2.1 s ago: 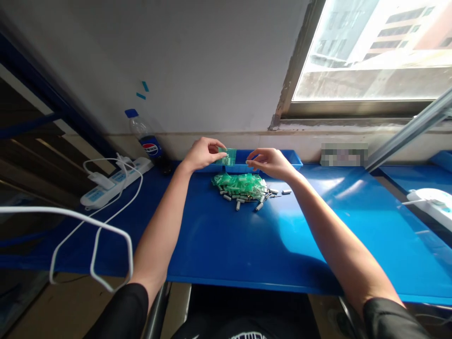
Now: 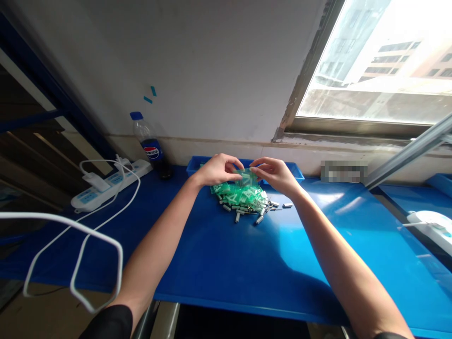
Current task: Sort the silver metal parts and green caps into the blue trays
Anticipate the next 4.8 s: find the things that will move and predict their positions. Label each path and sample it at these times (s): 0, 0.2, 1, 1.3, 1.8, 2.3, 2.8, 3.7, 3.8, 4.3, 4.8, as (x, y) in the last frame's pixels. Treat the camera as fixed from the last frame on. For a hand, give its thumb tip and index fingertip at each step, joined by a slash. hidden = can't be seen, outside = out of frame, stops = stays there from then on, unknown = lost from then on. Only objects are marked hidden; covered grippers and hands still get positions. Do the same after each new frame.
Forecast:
small green plastic bag: (246, 177) (230, 165) hidden hidden hidden hidden hidden hidden hidden hidden hidden
small green plastic bag: hidden hidden (255, 178) (251, 170) (240, 168) hidden hidden hidden hidden hidden hidden
small green plastic bag: hidden hidden hidden hidden hidden (255, 193) (253, 180) hidden hidden hidden hidden
small green plastic bag: hidden hidden hidden hidden hidden hidden hidden (253, 191) (252, 190) (251, 174) (241, 168)
left hand: (245, 180)/(245, 172) (228, 167)/(227, 162) (240, 176)/(242, 171) (246, 175)/(243, 173) (234, 169)/(231, 169) (234, 172)/(234, 169) (250, 181)/(249, 178) (225, 162)/(223, 159) (232, 168)/(231, 166) (246, 177)/(245, 175) (236, 172)/(233, 173)
right hand: (251, 170)/(251, 169) (247, 194)/(246, 184) (253, 180)/(245, 175) (249, 176)/(253, 169) (248, 183)/(255, 181) (257, 199)/(262, 192) (256, 178)/(262, 173) (255, 192)/(262, 189) (255, 190)/(262, 187) (255, 174)/(261, 169) (249, 181)/(253, 174)

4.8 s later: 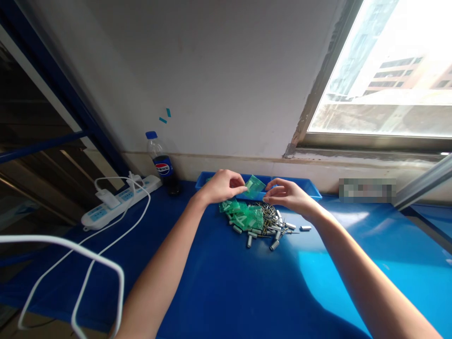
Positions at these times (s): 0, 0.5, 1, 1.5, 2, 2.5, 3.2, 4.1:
small green plastic bag: (254, 186) (227, 179) hidden hidden hidden hidden hidden hidden
small green plastic bag: hidden (254, 214) (255, 213) (255, 207) (245, 185) (226, 182) hidden hidden
small green plastic bag: hidden hidden hidden hidden (255, 210) (255, 210) (255, 197) (226, 180)
left hand: (248, 190)/(245, 191) (232, 181)/(230, 178) (246, 189)/(246, 185) (252, 198)/(251, 192) (244, 187)/(239, 186) (231, 186)/(229, 182) (251, 195)/(251, 188) (231, 184)/(229, 179)
right hand: (263, 200)/(267, 192) (256, 225)/(257, 207) (258, 218)/(259, 208) (257, 210)/(264, 204) (257, 197)/(258, 192) (258, 215)/(255, 203) (258, 196)/(259, 194) (236, 224)/(251, 214)

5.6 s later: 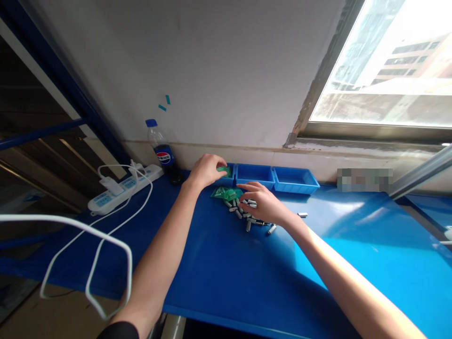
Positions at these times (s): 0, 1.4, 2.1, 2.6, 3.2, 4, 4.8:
small green plastic bag: (232, 196) (224, 158) hidden hidden hidden hidden hidden
small green plastic bag: hidden (233, 197) (241, 191) (243, 184) (226, 171) hidden hidden
small green plastic bag: (219, 194) (219, 194) (219, 194) (219, 194) (219, 194) hidden (244, 184)
left hand: (227, 171)/(228, 166) (223, 161)/(225, 158) (242, 185)/(242, 180) (242, 185)/(245, 179) (214, 171)/(227, 171) (220, 204)/(224, 195) (243, 179)/(249, 175)
right hand: (241, 204)/(240, 204) (239, 204)/(239, 205) (249, 188)/(245, 189) (251, 181)/(253, 179) (256, 178)/(255, 177) (254, 181)/(253, 179) (248, 184)/(248, 181)

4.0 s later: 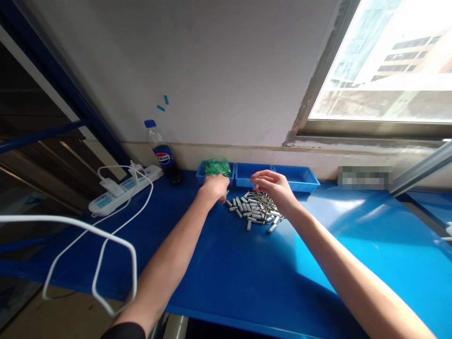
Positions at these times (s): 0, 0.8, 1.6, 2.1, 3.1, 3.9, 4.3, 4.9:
small green plastic bag: hidden (244, 183) (223, 165) hidden hidden hidden hidden hidden
silver metal cylinder: hidden hidden hidden hidden (232, 201) (255, 186) hidden hidden
left hand: (220, 203)/(224, 195) (242, 178)/(249, 174) (227, 173)/(235, 172) (228, 177)/(232, 178) (222, 204)/(231, 200) (254, 189)/(256, 185) (237, 200)/(239, 197) (235, 202)/(237, 197)
right hand: (253, 179)/(253, 178) (247, 183)/(248, 180) (253, 177)/(252, 177) (260, 174)/(259, 174) (291, 210)/(284, 200) (258, 185)/(256, 185) (263, 176)/(264, 174) (260, 181)/(259, 180)

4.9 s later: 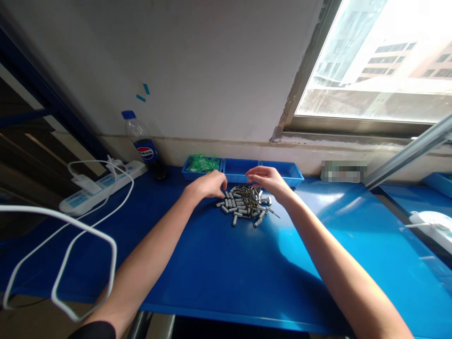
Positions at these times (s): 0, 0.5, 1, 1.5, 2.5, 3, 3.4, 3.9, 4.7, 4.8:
silver metal cylinder: (226, 194) (238, 185) (243, 183) hidden hidden hidden hidden hidden hidden hidden
silver metal cylinder: hidden hidden hidden (224, 205) (239, 181) hidden hidden hidden hidden hidden
silver metal cylinder: hidden hidden hidden hidden hidden hidden (227, 202) (237, 177) (250, 170) hidden
left hand: (222, 198)/(224, 193) (237, 189)/(235, 186) (238, 193)/(234, 188) (216, 207)/(225, 200) (238, 182)/(237, 178) (226, 213)/(228, 199) (220, 207)/(228, 199) (236, 181)/(236, 175) (228, 203)/(228, 198) (225, 206)/(227, 200)
right hand: (246, 177)/(246, 176) (240, 180)/(239, 182) (243, 178)/(245, 179) (250, 173)/(249, 170) (242, 178)/(241, 179) (252, 171)/(251, 167) (248, 174)/(247, 173) (241, 177)/(242, 178) (251, 169)/(252, 168) (253, 168)/(253, 166)

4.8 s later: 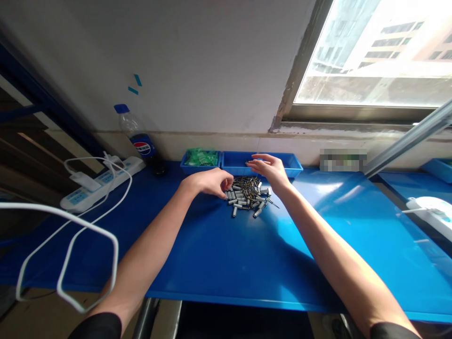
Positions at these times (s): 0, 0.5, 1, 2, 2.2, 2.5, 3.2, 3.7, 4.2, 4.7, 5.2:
silver metal cylinder: hidden (228, 193) (237, 170) hidden hidden hidden hidden hidden hidden hidden hidden
silver metal cylinder: hidden hidden hidden (229, 187) (230, 188) (233, 173) (244, 166) hidden hidden hidden hidden
silver metal cylinder: hidden hidden hidden hidden hidden hidden hidden (232, 193) (234, 178) (240, 175) hidden
left hand: (224, 198)/(226, 192) (223, 198)/(225, 192) (238, 175)/(240, 170) (225, 192)/(228, 187) (223, 192)/(227, 189) (231, 179)/(234, 173) (234, 194)/(231, 188) (226, 197)/(230, 192) (231, 182)/(231, 177) (239, 178)/(235, 175) (229, 202)/(230, 194)
right hand: (251, 160)/(251, 158) (245, 165)/(245, 165) (239, 169)/(238, 170) (252, 161)/(250, 159) (252, 161)/(249, 159) (245, 165)/(243, 166) (246, 164)/(246, 164) (249, 164)/(246, 163) (243, 169)/(242, 170) (240, 171)/(241, 173) (249, 162)/(247, 160)

